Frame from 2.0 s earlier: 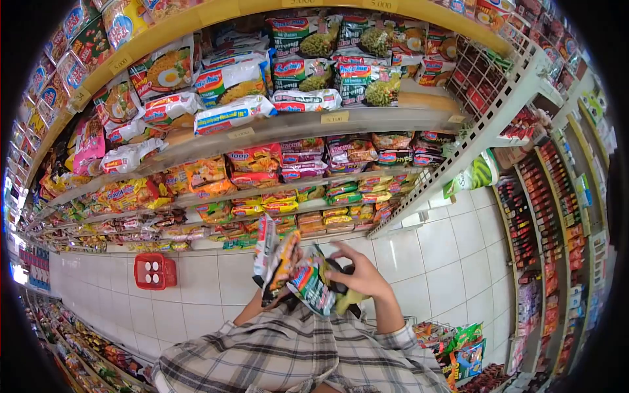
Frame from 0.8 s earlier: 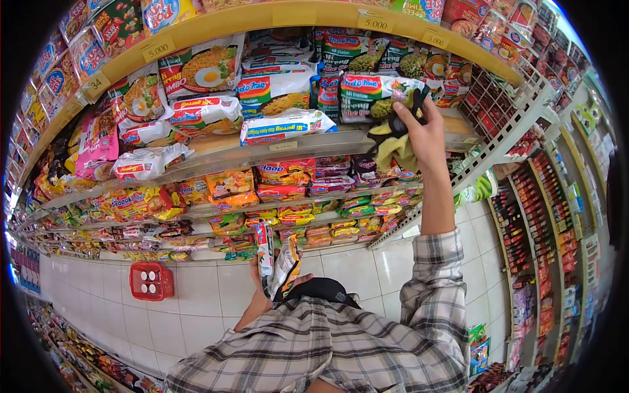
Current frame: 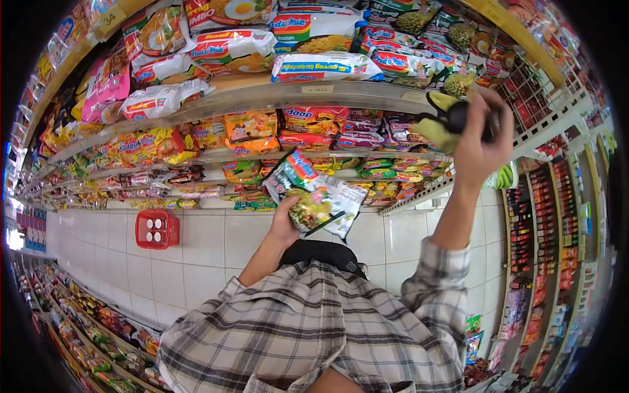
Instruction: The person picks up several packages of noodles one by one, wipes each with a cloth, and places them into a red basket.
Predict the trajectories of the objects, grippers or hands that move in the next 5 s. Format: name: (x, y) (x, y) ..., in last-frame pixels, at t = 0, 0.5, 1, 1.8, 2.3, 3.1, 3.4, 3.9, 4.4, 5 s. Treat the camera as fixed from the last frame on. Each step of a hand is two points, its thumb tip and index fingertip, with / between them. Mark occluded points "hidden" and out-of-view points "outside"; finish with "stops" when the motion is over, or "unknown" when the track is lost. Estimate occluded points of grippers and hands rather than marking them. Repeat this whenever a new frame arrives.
yellow-green cloth with black strap piece: (447, 123) (309, 176) (380, 203) (370, 240) (420, 238) (450, 60) (452, 64) (462, 172) (430, 210) (459, 154)
green and white Indomie noodle pack: (300, 192) (337, 180) (322, 201) (329, 230) (397, 195) (401, 15) (403, 20) stops
black and orange Hype Abis noodle pack: (339, 206) (356, 205) (366, 212) (382, 223) (416, 180) (362, 184) (336, 168) (368, 174) (437, 172) (459, 131)
left hand: (293, 196)/(308, 189) (287, 197)/(310, 186) (293, 178)/(332, 184) (337, 215)/(358, 215) (376, 186)/(385, 182) (342, 177)/(345, 163) (340, 177)/(364, 171) (361, 176)/(385, 184) (422, 184)/(417, 158) (463, 160)/(465, 143)
right hand: (466, 97)/(481, 92) (298, 208)/(302, 195) (431, 188)/(407, 183) (371, 246)/(376, 225) (425, 221)/(431, 207) (445, 22)/(447, 16) (449, 30)/(463, 24) (458, 151)/(467, 106) (442, 189)/(441, 183) (468, 134)/(468, 135)

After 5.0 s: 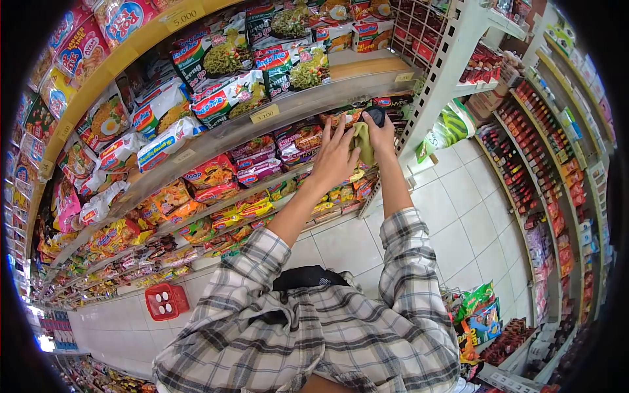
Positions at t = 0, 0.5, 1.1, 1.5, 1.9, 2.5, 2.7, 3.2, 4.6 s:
yellow-green cloth with black strap piece: (366, 140) (361, 141) (338, 151) (347, 161) (338, 261) (246, 339) (236, 334) (181, 309) (165, 292)
green and white Indomie noodle pack: hidden hidden hidden hidden hidden hidden hidden (140, 312) (160, 304)
left hand: (357, 150)/(353, 129) (355, 147)/(353, 130) (334, 154)/(335, 144) (333, 190)/(333, 179) (252, 330)/(250, 330) (197, 349)/(199, 349) (182, 353)/(187, 353) (153, 335)/(155, 336) (172, 307)/(172, 307)
right hand: (365, 114)/(368, 115) (353, 140)/(367, 120) (345, 129)/(356, 111) (356, 140)/(372, 125) (348, 241)/(334, 246) (235, 331)/(244, 332) (227, 332)/(236, 332) (177, 308)/(181, 302) (167, 298)/(166, 298)

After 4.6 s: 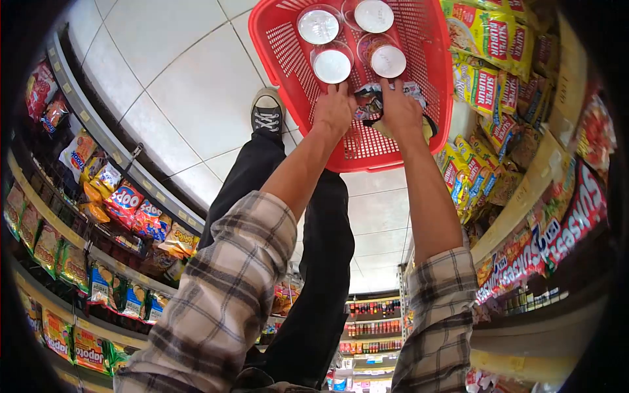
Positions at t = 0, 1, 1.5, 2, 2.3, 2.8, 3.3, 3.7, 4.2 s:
yellow-green cloth with black strap piece: (421, 128) hidden outside outside outside outside outside outside outside
green and white Indomie noodle pack: (374, 101) hidden outside outside outside outside outside stops

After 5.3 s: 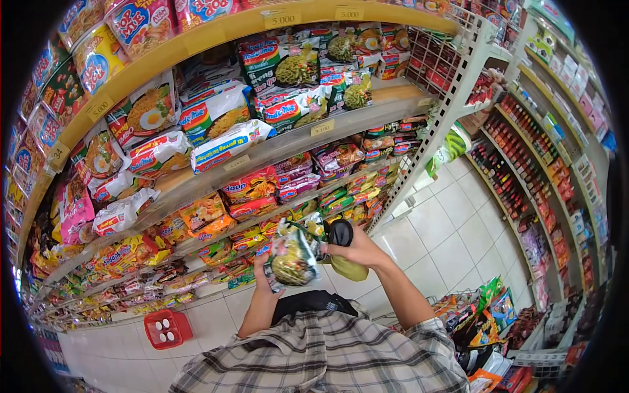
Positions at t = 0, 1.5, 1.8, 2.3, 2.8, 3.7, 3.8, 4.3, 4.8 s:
yellow-green cloth with black strap piece: (346, 257) (362, 48) (373, 59) (229, 267) (245, 242) (235, 260) (216, 281) (224, 279) (223, 260)
green and white Indomie noodle pack: (314, 231) (343, 51) stops
green and white Indomie noodle pack: (292, 259) (236, 280) (241, 276) (276, 241) (227, 266) (233, 282) (215, 292) (199, 294) (191, 295)
left hand: (264, 252)/(284, 239) (214, 276)/(236, 266) (217, 271)/(239, 261) (244, 247)/(248, 239) (213, 256)/(220, 248) (219, 260)/(241, 255) (219, 264)/(234, 252) (201, 272)/(212, 256) (200, 271)/(209, 252)
right hand: (324, 253)/(327, 237) (357, 52)/(356, 34) (371, 58)/(378, 44) (235, 266)/(227, 249) (240, 241)/(239, 224) (238, 260)/(241, 251) (211, 281)/(214, 260) (236, 282)/(235, 272) (232, 274)/(224, 261)

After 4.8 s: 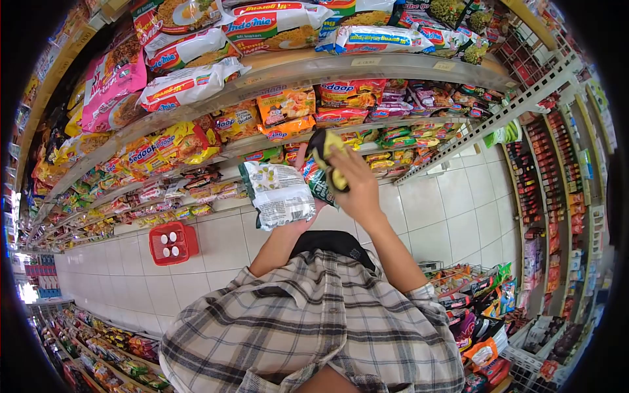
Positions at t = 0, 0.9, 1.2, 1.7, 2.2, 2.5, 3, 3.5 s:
yellow-green cloth with black strap piece: (329, 157) (380, 216) (415, 207) (487, 119) (456, 8) (442, 16) (432, 11) (496, 119)
green and white Indomie noodle pack: (278, 195) (327, 161) (378, 181) (487, 54) outside outside outside outside
green and white Indomie noodle pack: (318, 182) (362, 162) (357, 164) (349, 168) (322, 180) (306, 186) (302, 186) (345, 141)
left hand: (297, 166)/(307, 146) (313, 159)/(331, 152) (341, 149)/(360, 155) (307, 139)/(340, 139) (287, 157)/(317, 152) (273, 167)/(297, 160) (268, 173)/(290, 163) (306, 147)/(315, 133)
right hand: (334, 176)/(333, 158) (376, 199)/(373, 181) (401, 181)/(401, 163) (512, 80)/(498, 73) outside outside outside (500, 65)/(477, 57)

